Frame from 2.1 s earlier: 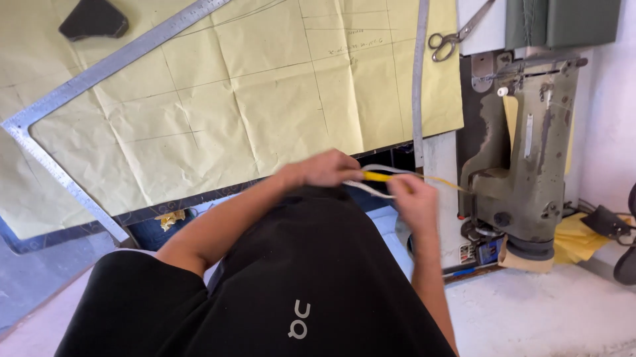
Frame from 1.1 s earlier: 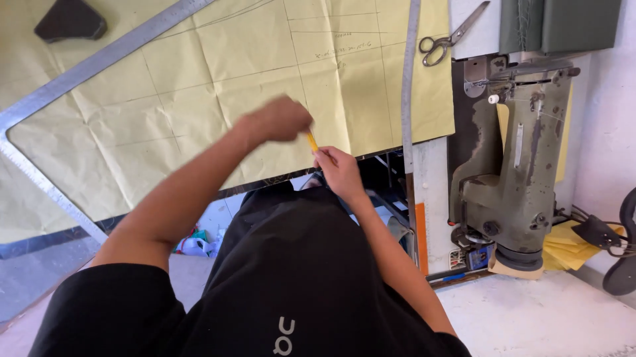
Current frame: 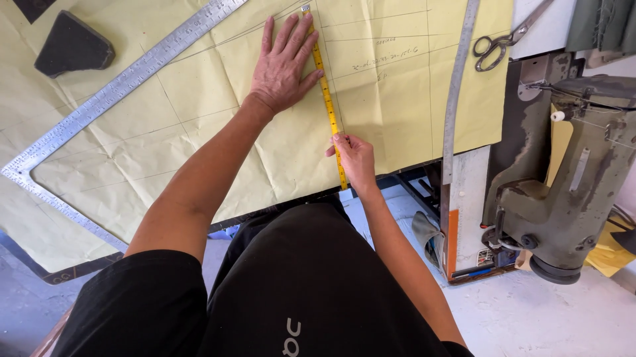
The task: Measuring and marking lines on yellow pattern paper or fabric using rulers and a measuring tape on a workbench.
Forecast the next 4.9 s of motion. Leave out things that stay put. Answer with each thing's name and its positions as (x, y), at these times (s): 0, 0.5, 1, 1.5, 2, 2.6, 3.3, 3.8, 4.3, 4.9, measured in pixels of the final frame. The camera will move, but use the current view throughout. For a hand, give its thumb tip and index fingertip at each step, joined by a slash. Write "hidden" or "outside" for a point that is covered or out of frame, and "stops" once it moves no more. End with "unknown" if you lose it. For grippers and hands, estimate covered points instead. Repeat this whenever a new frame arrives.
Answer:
yellow measuring tape: (329, 104) (331, 111) (333, 122) (333, 133) (332, 134) (339, 138) (436, 211) (463, 213) (440, 233) hidden
orange pencil: hidden hidden hidden (362, 185) (361, 151) hidden hidden hidden (480, 216) (382, 135)
left hand: (324, 70)/(315, 33) (327, 72)/(315, 32) (337, 117)/(336, 95) (341, 153)/(335, 114) (341, 150)/(333, 115) (343, 145)/(338, 138) (365, 211)/(372, 197) (267, 191)/(264, 183) (218, 179)/(210, 170) (140, 101)/(116, 84)
right hand: (336, 135)/(330, 146) (343, 168)/(336, 183) (343, 167)/(337, 184) (380, 167)/(361, 172) (347, 145)/(342, 140) (375, 162)/(364, 161) (489, 239)/(482, 236) (497, 220)/(491, 219) (474, 215)/(476, 204) (376, 135)/(378, 134)

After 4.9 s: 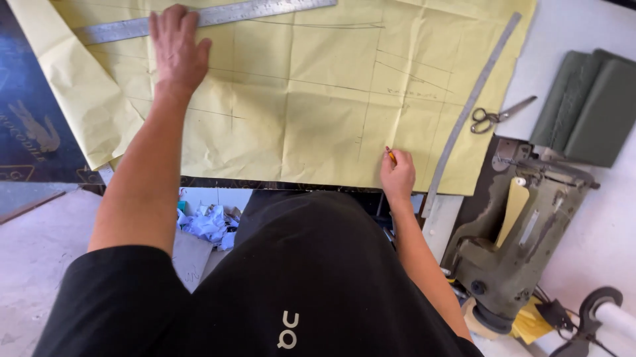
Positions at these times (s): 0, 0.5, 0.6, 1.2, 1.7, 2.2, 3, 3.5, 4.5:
orange pencil: (392, 156) (446, 163) (444, 160) (451, 156) (363, 158) (390, 138) (391, 156) (333, 114) hidden
curved metal ruler: (467, 109) (468, 96) (460, 105) (440, 81) (287, 116) (305, 140) (313, 138) (304, 137) (313, 142)
left hand: (207, 42)/(198, 19) (252, 97)/(243, 76) (276, 133)/(270, 114) (337, 171)/(330, 158) (330, 147)/(304, 139) (340, 146)/(300, 134) (334, 138)/(292, 128) (333, 140)/(289, 131) (336, 144)/(288, 133)
right hand: (387, 153)/(387, 155) (437, 162)/(445, 156) (434, 160)/(444, 159) (443, 166)/(449, 162) (367, 160)/(361, 159) (385, 143)/(381, 137) (387, 166)/(386, 156) (335, 115)/(328, 114) (357, 149)/(355, 149)

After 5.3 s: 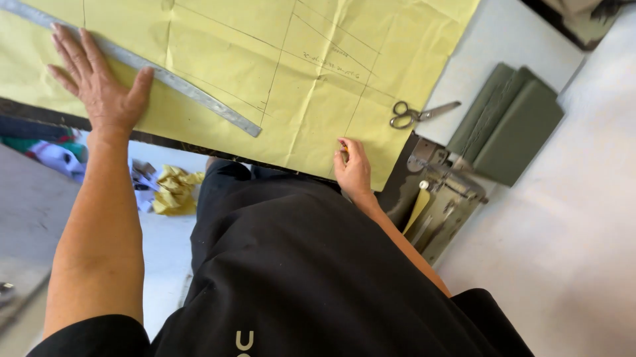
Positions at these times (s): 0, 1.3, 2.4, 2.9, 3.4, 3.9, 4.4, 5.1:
yellow measuring tape: hidden (305, 249) (304, 207) (314, 176) (332, 139) (347, 173) (338, 236) (345, 274)
orange pencil: hidden hidden (334, 248) hidden hidden hidden (367, 275) (360, 286)
curved metal ruler: (134, 61) (96, 32) stops
left hand: (149, 70)/(78, 27) (193, 141)/(203, 122) (283, 192)/(280, 183) (306, 154)/(306, 153) (320, 77)/(305, 84) (342, 64)/(332, 81) (344, 180)/(350, 173) (346, 267)/(349, 265)
right hand: (338, 151)/(339, 140) (336, 262)/(334, 262) (329, 243)/(329, 235) (323, 196)/(319, 194) (350, 204)/(344, 207) (363, 238)/(354, 227) (354, 271)/(349, 264) (347, 279)/(341, 277)

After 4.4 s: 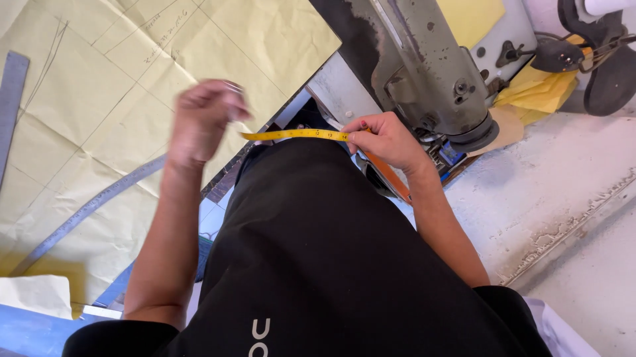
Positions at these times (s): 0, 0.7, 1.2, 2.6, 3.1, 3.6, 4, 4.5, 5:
yellow measuring tape: (298, 134) (343, 150) (335, 146) hidden (285, 155) (298, 136) (297, 110) (292, 109) (280, 100)
orange pencil: (366, 127) (369, 142) (360, 142) hidden (295, 146) (324, 130) (327, 114) (320, 108) (311, 86)
left hand: (235, 97)/(232, 87) (334, 145)/(338, 140) (331, 146)/(334, 140) (290, 143)/(296, 136) (284, 154)/(282, 153) (296, 126)/(289, 112) (289, 109)/(293, 110) (280, 109)/(283, 108) (260, 105)/(267, 105)
right hand: (350, 138)/(338, 139) (353, 150)/(344, 156) (341, 149)/(336, 150) (282, 160)/(288, 160) (282, 160)/(294, 161) (305, 134)/(304, 134) (305, 120)/(303, 117) (298, 108)/(298, 113) (295, 91)/(297, 98)

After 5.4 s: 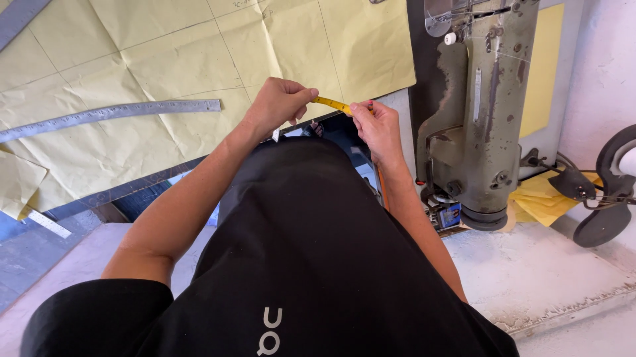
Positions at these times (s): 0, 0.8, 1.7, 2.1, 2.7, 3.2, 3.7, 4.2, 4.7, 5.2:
yellow measuring tape: (332, 103) (307, 65) (318, 19) (319, 20) (320, 30) (325, 39) (326, 44) stops
orange pencil: (371, 111) hidden (345, 73) (345, 73) (349, 87) (365, 86) (348, 38) (350, 52) (344, 49) (344, 56)
left hand: (316, 94)/(315, 101) (284, 28)/(278, 37) (323, 1)/outside (323, 0)/outside (330, 24)/outside (329, 23)/outside (322, 33)/outside (325, 43)/outside (323, 46)/outside (324, 43)/outside
right hand: (354, 103)/(352, 111) (337, 95)/(334, 108) (332, 62)/(327, 70) (332, 65)/(327, 71) (335, 77)/(330, 86) (381, 73)/(363, 78) (336, 31)/(334, 29) (339, 46)/(337, 45) (337, 43)/(335, 40) (333, 63)/(335, 50)

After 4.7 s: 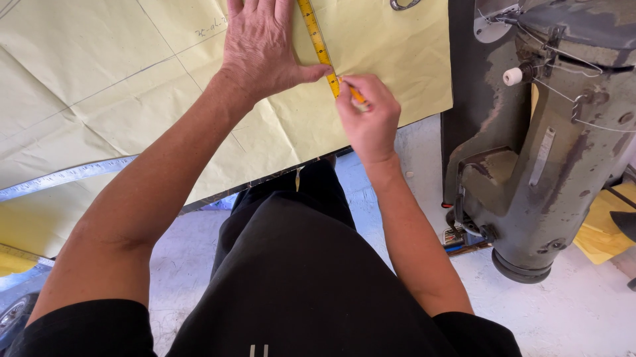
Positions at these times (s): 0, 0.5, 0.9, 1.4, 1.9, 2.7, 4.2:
yellow measuring tape: (331, 77) (334, 82) (332, 78) (323, 57) (327, 75) (309, 62) (283, 90)
orange pencil: (356, 93) (356, 100) (369, 86) (352, 66) (362, 77) (336, 106) outside
left hand: (328, 72)/outside (329, 70)/outside (327, 68)/outside (332, 62)/outside (332, 70)/outside outside outside
right hand: (346, 84)/(343, 83) (341, 107)/(343, 94) (357, 79)/(354, 64) (337, 57)/(330, 49) (329, 94)/(343, 75) (332, 115)/(331, 81) outside

